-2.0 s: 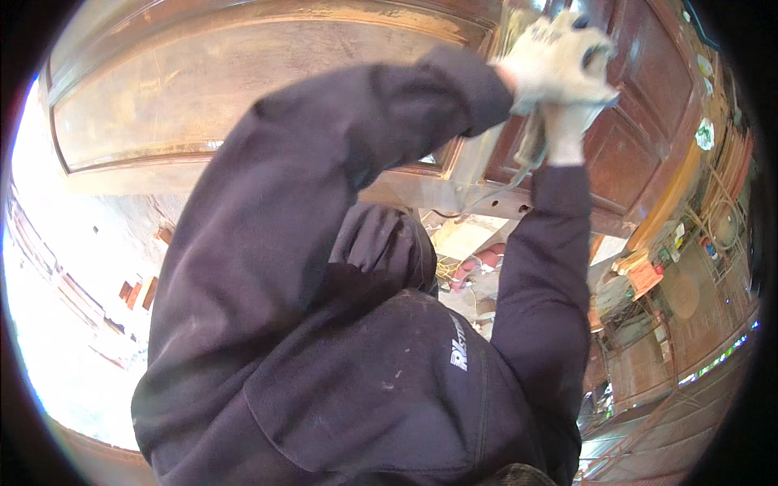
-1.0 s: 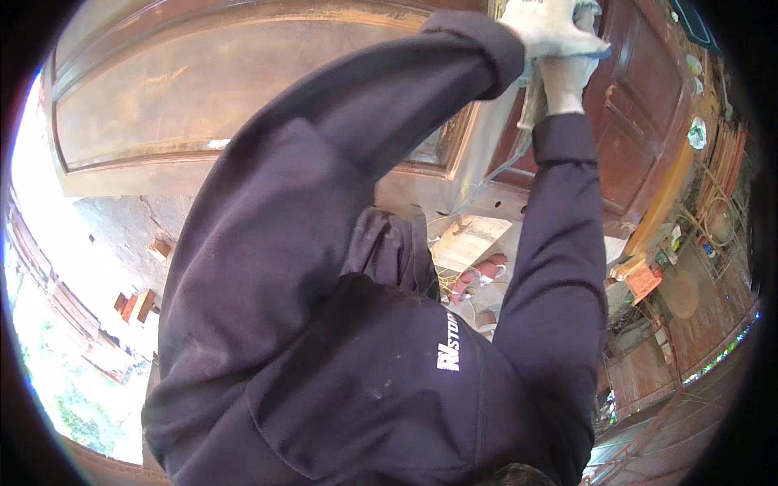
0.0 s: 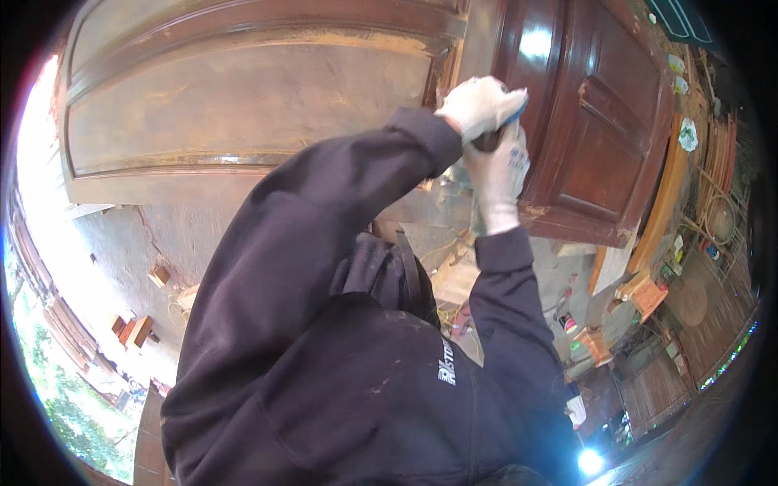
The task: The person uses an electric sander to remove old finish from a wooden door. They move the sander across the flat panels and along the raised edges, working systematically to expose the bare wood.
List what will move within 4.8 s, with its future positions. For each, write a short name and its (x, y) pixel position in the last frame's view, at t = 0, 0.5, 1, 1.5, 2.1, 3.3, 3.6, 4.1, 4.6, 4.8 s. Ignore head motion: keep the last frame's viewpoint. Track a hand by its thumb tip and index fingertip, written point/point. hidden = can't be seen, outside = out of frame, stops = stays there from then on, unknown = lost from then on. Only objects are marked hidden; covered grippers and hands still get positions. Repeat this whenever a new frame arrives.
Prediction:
gray corded electric sander: (484, 140) (462, 197) (488, 120) outside outside (99, 68) (113, 56) (198, 16) (102, 54) (85, 70)
left hand: (517, 101)/(502, 104) (492, 158)/(479, 157) (524, 80)/(515, 87) outside outside (83, 60)/(93, 57) (96, 48)/(108, 45) outside (93, 38)/(106, 36) (74, 61)/(85, 59)
right hand: (462, 133)/(498, 110) (442, 200)/(485, 175) (480, 126)/(519, 98) outside (218, 9)/outside (83, 85)/(82, 68) (94, 71)/(94, 56) (188, 26)/outside (96, 67)/(94, 45) (72, 86)/(73, 69)

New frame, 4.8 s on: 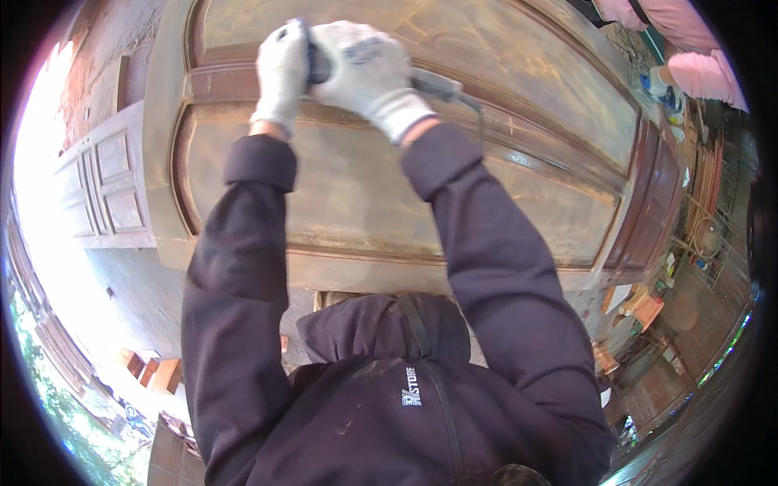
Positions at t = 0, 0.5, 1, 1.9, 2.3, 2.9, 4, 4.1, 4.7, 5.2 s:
gray corded electric sander: (340, 66) (410, 76) (523, 130) (159, 88) (263, 63) (157, 81) (190, 61) (187, 65) (419, 92) (248, 68)
left hand: (292, 23)/(305, 35) (377, 26)/(381, 43) (523, 83)/(519, 92) (123, 64)/(140, 62) (236, 20)/(256, 25) (137, 62)/(142, 61) (159, 36)/(170, 36) (155, 38)/(172, 36) (395, 36)/(403, 46) (217, 32)/(240, 36)
right hand: (307, 78)/(316, 41) (388, 76)/(393, 50) (516, 130)/(528, 98) (119, 105)/(115, 80) (260, 70)/(253, 24) (131, 99)/(120, 72) (173, 80)/(162, 45) (164, 82)/(151, 49) (408, 99)/(414, 49) (238, 84)/(227, 40)

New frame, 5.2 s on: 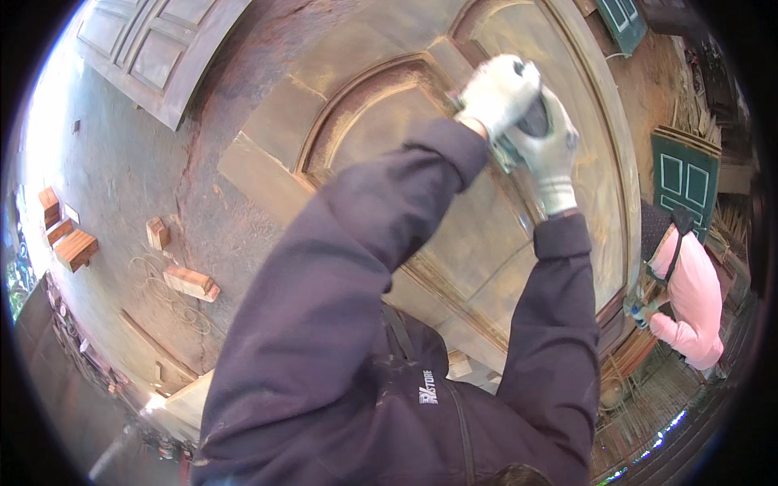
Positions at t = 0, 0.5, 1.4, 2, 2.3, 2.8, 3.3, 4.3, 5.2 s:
gray corded electric sander: (520, 119) (511, 108) (482, 61) (555, 189) (575, 249) (557, 182) (518, 134) (569, 228) (578, 250)
left hand: (533, 70)/(524, 82) (512, 46)/(502, 56) outside/(464, 8) (573, 154)/(564, 150) (600, 222)/(589, 219) (597, 174)/(585, 164) (549, 108)/(540, 101) (586, 198)/(577, 191) (596, 223)/(586, 215)
right hand: (505, 122)/(533, 87) (508, 134)/(524, 92) (488, 86)/(499, 66) (554, 212)/(562, 186) (569, 261)/(580, 237) (551, 192)/(558, 173) (520, 143)/(523, 133) (555, 225)/(583, 210) (575, 251)/(593, 245)

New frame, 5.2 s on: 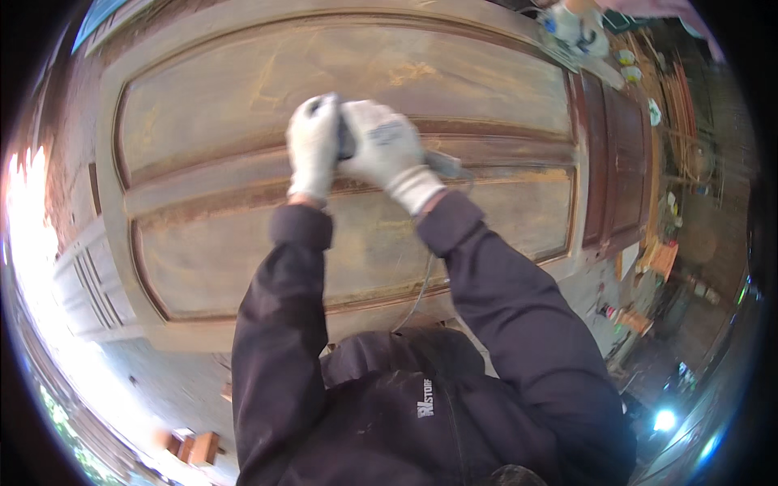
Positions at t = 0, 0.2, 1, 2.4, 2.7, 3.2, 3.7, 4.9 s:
gray corded electric sander: (353, 140) (427, 141) (195, 168) (172, 187) (187, 180) (415, 128) (324, 142) (232, 140)
left hand: (329, 95)/(331, 99) (413, 95)/(409, 105) (151, 150)/(160, 143) (138, 170)/(151, 163) (147, 163)/(159, 158) (387, 90)/(391, 101) (292, 110)/(304, 119) (177, 125)/(195, 127)
right hand: (333, 153)/(346, 117) (400, 151)/(420, 112) (173, 183)/(171, 157) (160, 205)/(155, 174) (170, 198)/(164, 170) (394, 133)/(401, 105) (315, 159)/(311, 116) (263, 154)/(266, 131)

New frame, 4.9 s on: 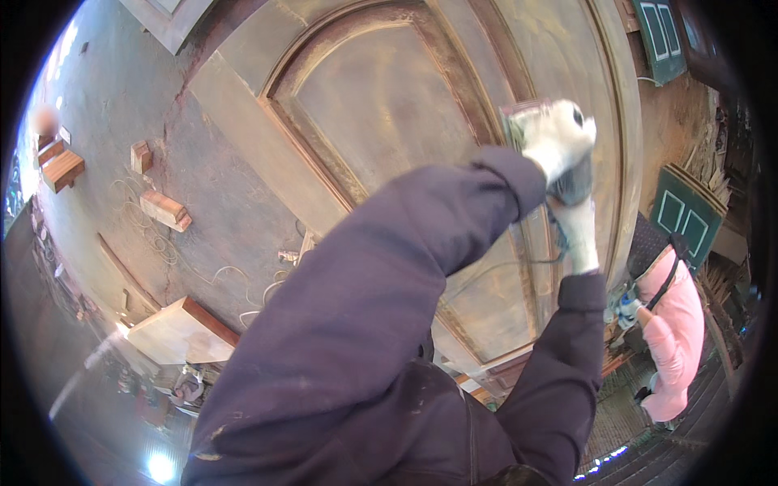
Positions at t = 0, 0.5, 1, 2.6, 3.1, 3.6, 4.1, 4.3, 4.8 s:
gray corded electric sander: (562, 168) (539, 78) (546, 107) (560, 166) (542, 134) (512, 122) (554, 216) (549, 265) (556, 234)
left hand: (588, 120)/(575, 128) (555, 25)/(546, 38) (560, 42)/(552, 57) (581, 114)/(575, 116) (571, 56)/(566, 67) (537, 18)/(543, 34) (575, 173)/(573, 178) (577, 246)/(572, 246) (584, 204)/(576, 203)
right hand: (547, 193)/(558, 181) (529, 118)/(545, 109) (543, 140)/(555, 129) (544, 185)/(556, 178) (536, 151)/(550, 140) (533, 136)/(547, 109) (545, 237)/(561, 214) (543, 277)/(562, 256) (549, 246)/(564, 224)

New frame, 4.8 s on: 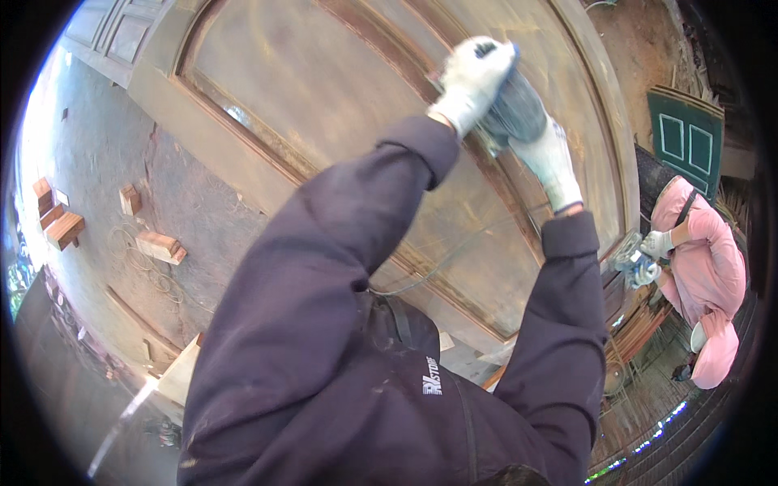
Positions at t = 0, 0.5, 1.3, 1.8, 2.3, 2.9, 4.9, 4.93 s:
gray corded electric sander: (508, 109) (468, 53) (504, 77) (531, 129) (491, 83) (519, 119) (495, 96) (485, 75)
left hand: (513, 48)/(508, 58) outside/(452, 6) (512, 11)/(501, 19) (548, 84)/(529, 89) (494, 20)/(482, 34) (534, 66)/(517, 71) (498, 41)/(491, 48) (484, 22)/(480, 31)
right hand: (511, 133)/(519, 102) (475, 81)/(482, 48) (495, 96)/(510, 72) (525, 152)/(536, 128) (501, 107)/(507, 83) (514, 145)/(525, 125) (510, 129)/(516, 117) (505, 114)/(509, 104)

